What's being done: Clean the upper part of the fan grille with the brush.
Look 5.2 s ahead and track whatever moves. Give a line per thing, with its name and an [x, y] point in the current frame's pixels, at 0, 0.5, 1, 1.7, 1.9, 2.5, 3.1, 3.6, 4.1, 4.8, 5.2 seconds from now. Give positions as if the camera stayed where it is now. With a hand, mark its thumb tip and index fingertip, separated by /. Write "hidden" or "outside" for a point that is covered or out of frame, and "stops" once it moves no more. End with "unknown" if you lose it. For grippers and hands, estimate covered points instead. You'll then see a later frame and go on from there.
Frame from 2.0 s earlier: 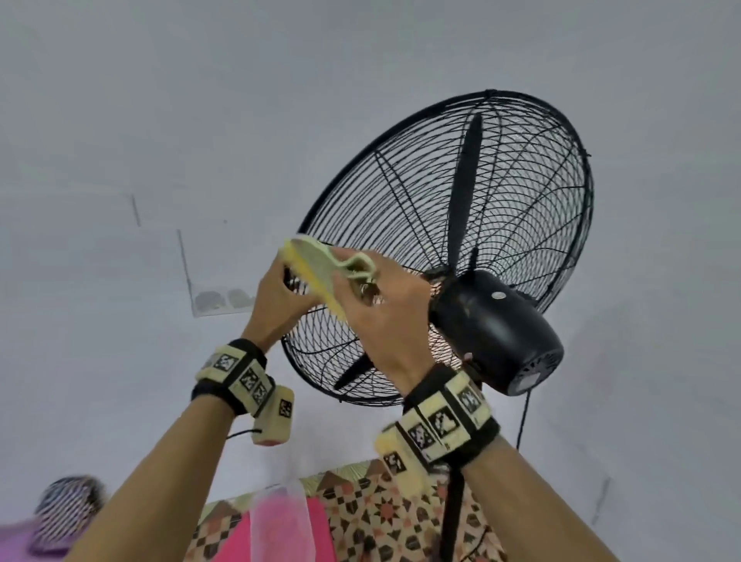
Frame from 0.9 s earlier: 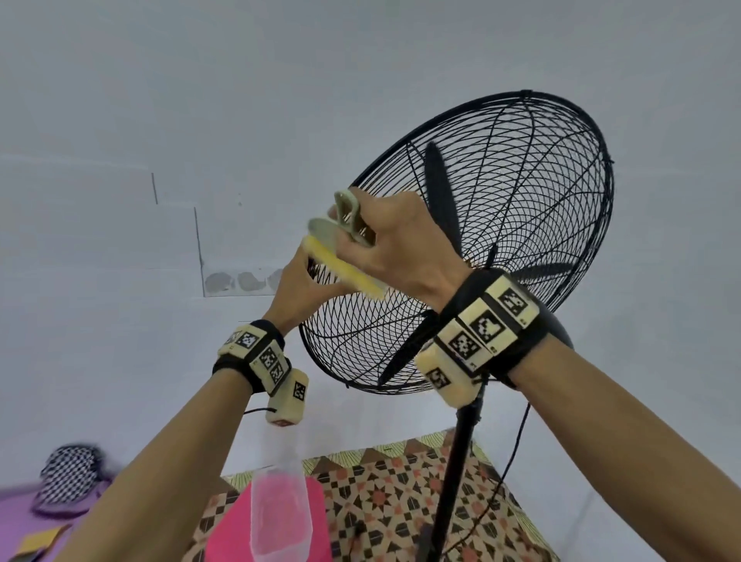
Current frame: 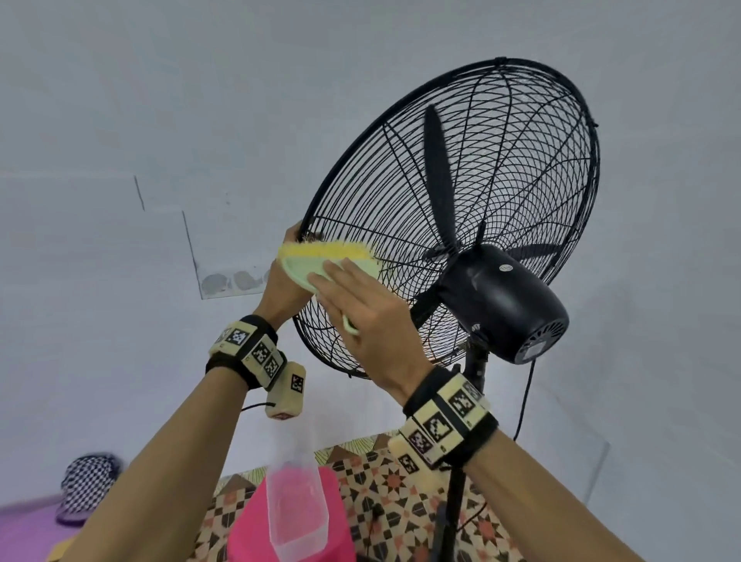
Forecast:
pale green brush with yellow bristles: [328, 264] [355, 266] [387, 273] [385, 270] [375, 262] [407, 274] [431, 259] [414, 262] [404, 272] [381, 262] [411, 253]
left hand: [342, 267]/[312, 240] [344, 275]/[314, 231] [349, 271]/[313, 229] [352, 274]/[323, 223] [353, 275]/[324, 226] [352, 274]/[313, 225] [348, 275]/[315, 230] [347, 276]/[314, 230] [351, 276]/[313, 232] stops
right hand: [330, 301]/[322, 274] [358, 306]/[352, 278] [391, 310]/[387, 286] [397, 300]/[384, 266] [389, 308]/[376, 268] [420, 310]/[403, 277] [430, 293]/[439, 260] [423, 289]/[432, 262] [413, 307]/[422, 272] [392, 298]/[395, 260] [412, 286]/[421, 257]

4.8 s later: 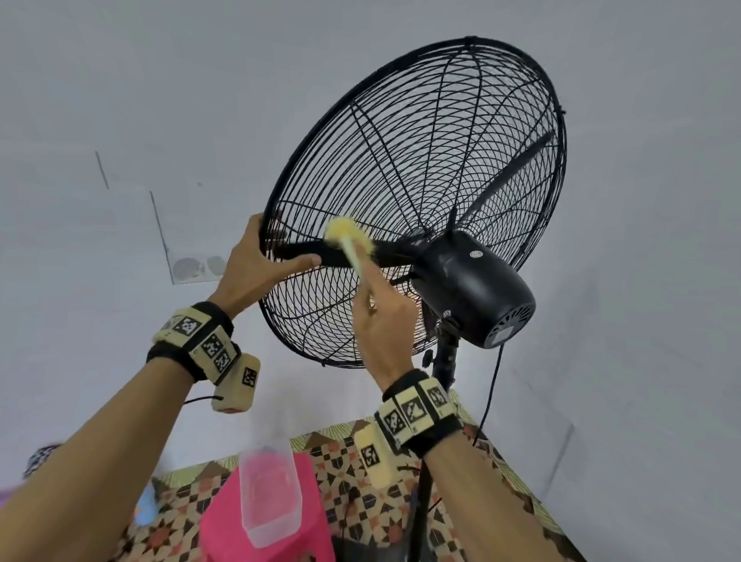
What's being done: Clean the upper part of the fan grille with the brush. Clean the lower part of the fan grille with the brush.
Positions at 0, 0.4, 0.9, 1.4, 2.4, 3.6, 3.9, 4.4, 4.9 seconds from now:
pale green brush with yellow bristles: [350, 243] [381, 236] [329, 247] [277, 208] [257, 225] [284, 248] [282, 259] [315, 257] [303, 309]
left hand: [316, 257]/[282, 218] [312, 253]/[284, 218] [309, 258]/[277, 218] [313, 294]/[277, 249] [307, 314]/[283, 290] [309, 316]/[287, 294] [309, 317]/[286, 291] stops
right hand: [361, 281]/[364, 242] [382, 269]/[391, 240] [340, 282]/[340, 249] [302, 223]/[303, 202] [274, 264]/[245, 230] [309, 275]/[286, 247] [311, 279]/[297, 253] [332, 281]/[328, 256] [333, 327]/[313, 301]

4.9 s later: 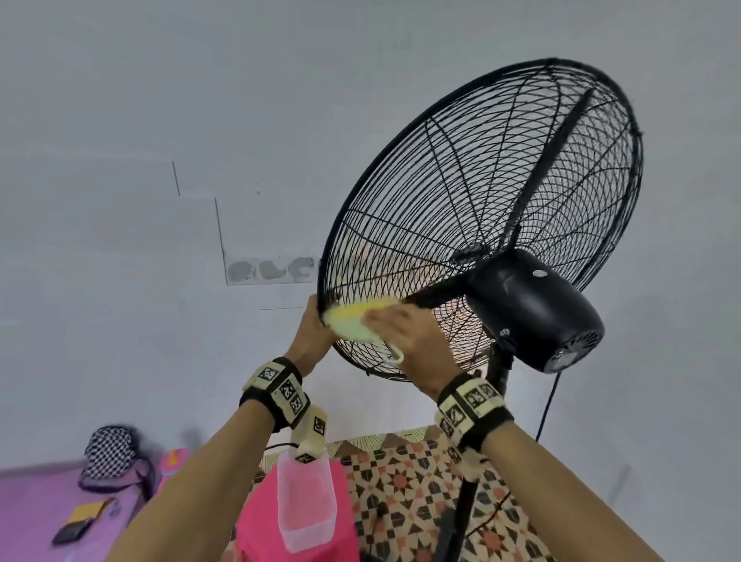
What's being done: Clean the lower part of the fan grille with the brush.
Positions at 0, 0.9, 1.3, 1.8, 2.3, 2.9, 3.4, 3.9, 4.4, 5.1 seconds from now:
pale green brush with yellow bristles: [360, 321] [440, 282] [401, 284] [420, 275] [421, 281] [424, 319] [440, 302] [465, 281] [451, 293] [454, 292]
left hand: [358, 331]/[335, 301] [363, 234]/[346, 214] [369, 239]/[355, 229] [373, 240]/[358, 231] [372, 241]/[355, 234] [381, 261]/[350, 235] [383, 259]/[350, 229] [383, 259]/[353, 231] [384, 260]/[350, 234] [383, 264]/[348, 236]
right hand: [387, 341]/[371, 314] [434, 298]/[472, 269] [421, 285]/[425, 302] [432, 286]/[434, 300] [437, 288]/[428, 296] [432, 323]/[429, 331] [456, 309]/[452, 313] [471, 298]/[470, 300] [462, 305]/[459, 306] [471, 293]/[468, 294]

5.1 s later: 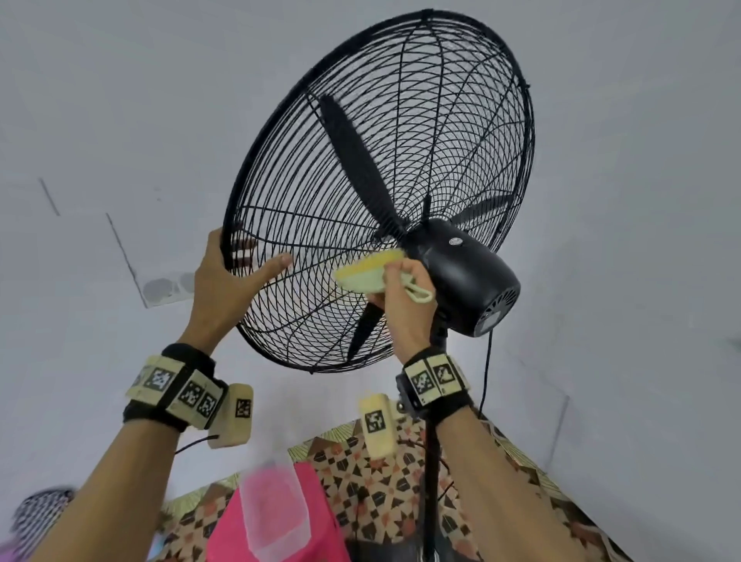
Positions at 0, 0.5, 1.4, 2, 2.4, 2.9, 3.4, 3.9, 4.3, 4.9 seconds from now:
pale green brush with yellow bristles: [370, 272] [380, 276] [376, 312] [379, 291] [363, 296] [376, 301] [357, 307] [355, 313] [349, 316] [307, 340]
left hand: [287, 256]/[247, 232] [286, 256]/[247, 233] [285, 260]/[246, 237] [285, 260]/[248, 235] [283, 259]/[246, 235] [281, 262]/[244, 238] [282, 260]/[243, 235] [283, 261]/[244, 235] [282, 265]/[245, 237] [280, 270]/[242, 238]
right hand: [388, 270]/[385, 272] [377, 282]/[402, 253] [377, 306]/[391, 277] [389, 296]/[408, 275] [373, 298]/[394, 280] [388, 311]/[415, 292] [374, 319]/[395, 294] [374, 327]/[398, 303] [367, 331]/[392, 309] [332, 353]/[358, 324]

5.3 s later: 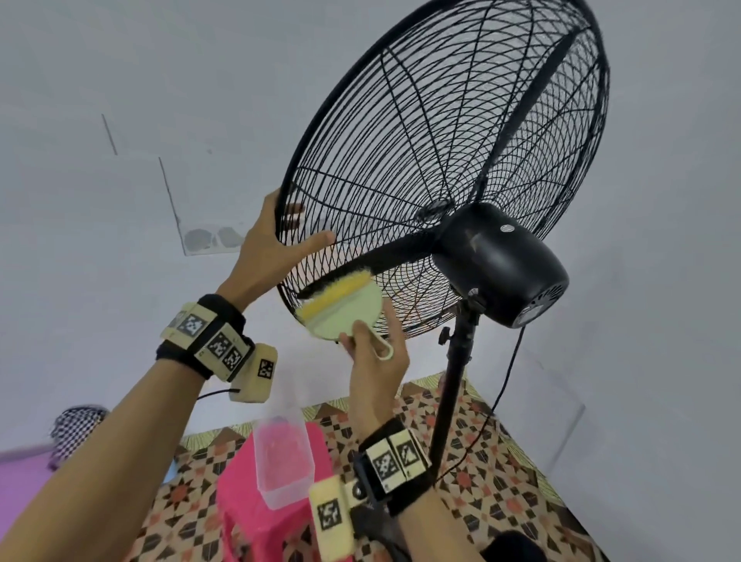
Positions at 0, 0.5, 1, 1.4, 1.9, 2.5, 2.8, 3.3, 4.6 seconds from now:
pale green brush with yellow bristles: [342, 306] [361, 303] [328, 313] [283, 328] [313, 329] [294, 330] [321, 370] [301, 325] [338, 353]
left hand: [331, 233]/[294, 191] [322, 235]/[295, 199] [310, 237]/[299, 207] [312, 242]/[298, 209] [309, 241]/[293, 219] [308, 246]/[291, 223] [310, 250]/[291, 221] [318, 255]/[292, 219] [323, 258]/[291, 214]
right hand: [362, 323]/[392, 301] [367, 325]/[398, 311] [328, 343]/[342, 330] [275, 340]/[277, 336] [302, 340]/[299, 334] [290, 339]/[286, 333] [310, 385]/[312, 379] [281, 352]/[285, 340] [341, 361]/[347, 349]

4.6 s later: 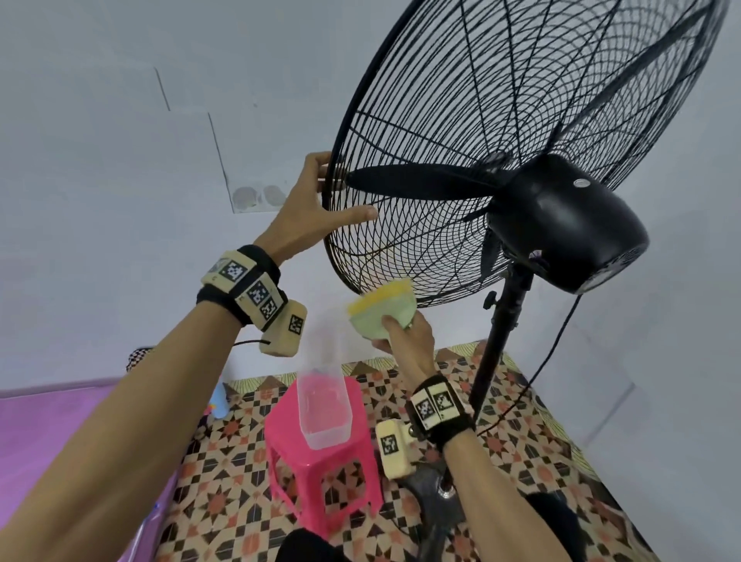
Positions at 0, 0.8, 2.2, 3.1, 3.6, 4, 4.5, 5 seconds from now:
pale green brush with yellow bristles: [382, 309] [402, 269] [426, 258] [439, 274] [455, 242] [456, 243] [455, 246] [453, 235]
left hand: [374, 209]/[341, 164] [378, 225]/[340, 181] [374, 222]/[337, 185] [375, 221]/[339, 186] [375, 222]/[340, 187] [375, 223]/[341, 186] [373, 223]/[338, 186] [382, 241]/[340, 196]
right hand: [385, 317]/[391, 305] [413, 297]/[443, 274] [436, 283]/[464, 253] [454, 289]/[477, 265] [471, 264]/[496, 239] [471, 264]/[493, 237] [472, 263]/[495, 247] [453, 250]/[490, 232]

